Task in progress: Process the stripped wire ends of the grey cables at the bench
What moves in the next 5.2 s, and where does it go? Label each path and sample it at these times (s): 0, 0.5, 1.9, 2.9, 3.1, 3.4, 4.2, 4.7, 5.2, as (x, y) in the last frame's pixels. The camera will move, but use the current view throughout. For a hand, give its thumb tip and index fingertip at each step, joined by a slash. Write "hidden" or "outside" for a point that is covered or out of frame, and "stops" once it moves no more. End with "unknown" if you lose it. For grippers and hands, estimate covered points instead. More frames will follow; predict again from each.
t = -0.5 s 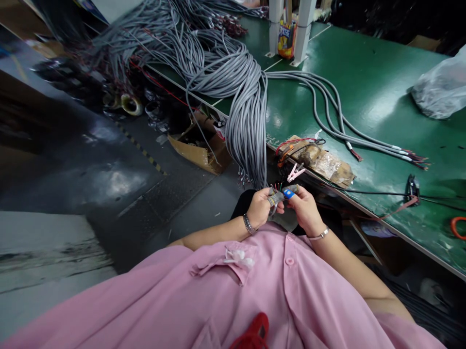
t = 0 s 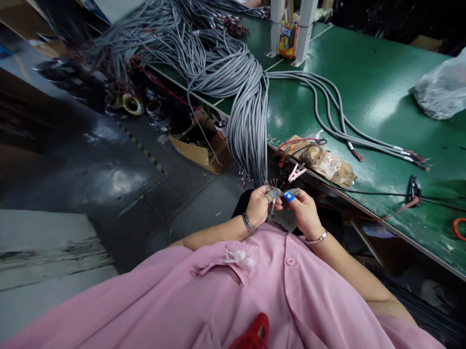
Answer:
grey cable with fanned stripped wires: (275, 195) (274, 195) (284, 190) (283, 191) (284, 191) (284, 191) (280, 189) (280, 192) (279, 196)
left hand: (279, 191)/(278, 194) (277, 191)/(276, 194) (286, 190)/(286, 192) (285, 191)/(283, 192) (287, 190)/(285, 191) (288, 190)/(286, 191) (284, 187)/(281, 189) (283, 191)/(281, 193) (283, 193)/(281, 198)
right hand: (286, 194)/(288, 196) (284, 199)/(285, 201) (307, 167)/(300, 176) (305, 168)/(296, 175) (304, 165)/(293, 174) (306, 164)/(296, 173) (303, 166)/(293, 174) (314, 166)/(295, 173) (289, 193)/(289, 193)

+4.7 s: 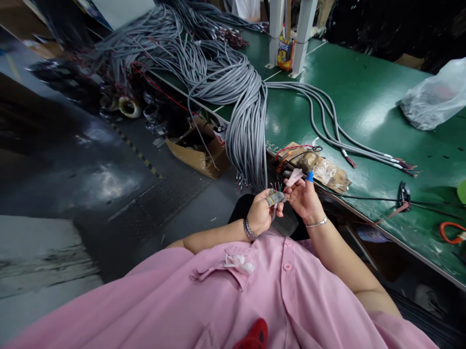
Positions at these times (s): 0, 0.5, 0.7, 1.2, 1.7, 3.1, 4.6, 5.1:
right hand: (310, 172)/(292, 178) (287, 197)/(286, 198) (284, 196)/(285, 198) (309, 178)/(293, 184) (300, 174)/(294, 180) (289, 196)/(285, 196) (301, 183)/(297, 188) (306, 175)/(294, 182)

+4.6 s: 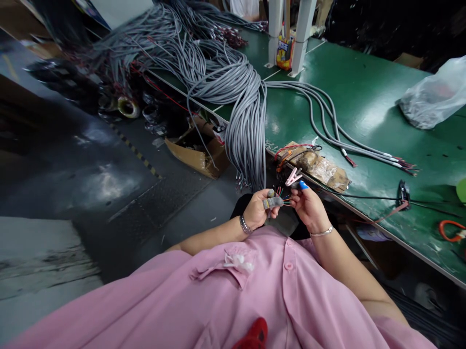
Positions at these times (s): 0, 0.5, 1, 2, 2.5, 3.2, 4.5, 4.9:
grey cable with fanned stripped wires: (277, 202) (280, 195) (282, 194) (278, 192) (277, 190) (279, 191) (280, 202) (277, 200)
left hand: (279, 199)/(277, 202) (283, 194)/(280, 196) (284, 193)/(283, 196) (282, 188)/(277, 194) (282, 185)/(277, 191) (284, 187)/(278, 193) (286, 200)/(280, 205) (281, 198)/(279, 203)
right hand: (302, 182)/(297, 187) (306, 174)/(294, 181) (304, 168)/(296, 178) (302, 172)/(293, 178) (302, 168)/(294, 175) (303, 168)/(294, 176) (287, 197)/(286, 198) (285, 196)/(283, 194)

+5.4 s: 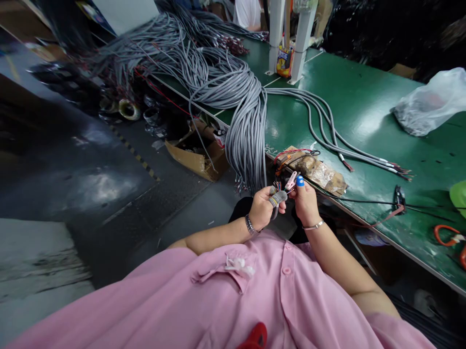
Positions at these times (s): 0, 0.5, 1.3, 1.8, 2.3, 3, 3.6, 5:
grey cable with fanned stripped wires: (279, 197) (281, 196) (277, 203) (271, 197) (278, 195) (280, 194) (277, 194) (265, 195)
left hand: (284, 192)/(283, 198) (287, 192)/(283, 198) (283, 201)/(280, 207) (275, 192)/(273, 196) (284, 190)/(280, 196) (284, 191)/(279, 197) (282, 191)/(277, 194) (271, 192)/(267, 197)
right hand: (300, 178)/(291, 186) (305, 172)/(290, 182) (286, 199)/(286, 201) (284, 198)/(285, 200) (299, 176)/(294, 185) (302, 174)/(293, 181) (300, 176)/(292, 180) (306, 185)/(298, 190)

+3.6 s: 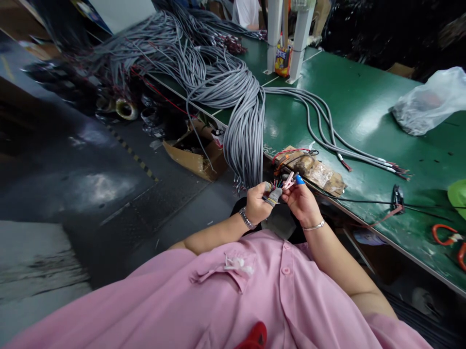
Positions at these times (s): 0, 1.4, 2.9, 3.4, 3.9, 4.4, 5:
grey cable with fanned stripped wires: (275, 195) (263, 196) hidden hidden hidden hidden hidden
small bunch of grey cables: (333, 142) (333, 142) (342, 142) (343, 130) (341, 132) (366, 141) (353, 143)
left hand: (280, 192)/(275, 195) (269, 192)/(265, 198) (340, 152)/(349, 148) (341, 136)/(348, 133) (340, 135)/(348, 137) (382, 143)/(392, 136) (353, 145)/(365, 142)
right hand: (298, 176)/(290, 180) (305, 185)/(296, 190) (375, 199)/(367, 198) (378, 200)/(371, 200) (378, 200)/(373, 203) (380, 202)/(376, 205) (380, 203)/(378, 207)

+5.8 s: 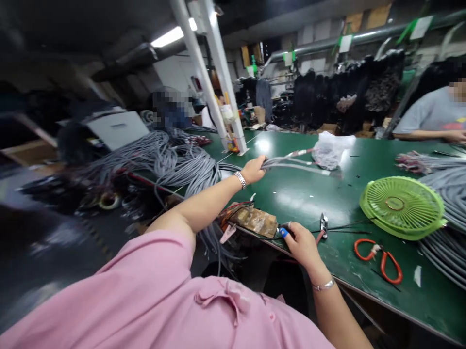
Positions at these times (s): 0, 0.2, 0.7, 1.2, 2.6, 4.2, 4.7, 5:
small bunch of grey cables: (262, 165) (189, 135) (50, 277) (128, 274) (134, 276) (155, 282) (159, 289) (143, 302)
left hand: (267, 169)/(268, 164) (197, 139)/(199, 141) (62, 261)/(82, 257) (144, 267)/(156, 267) (118, 287)/(137, 272) (160, 299)/(174, 262) unknown
right hand: (284, 231)/(283, 232) (283, 231)/(283, 233) (282, 232)/(284, 228) (219, 270)/(225, 259) (111, 280)/(123, 276) (134, 294)/(142, 279) (152, 297)/(156, 277) (130, 319)/(137, 297)

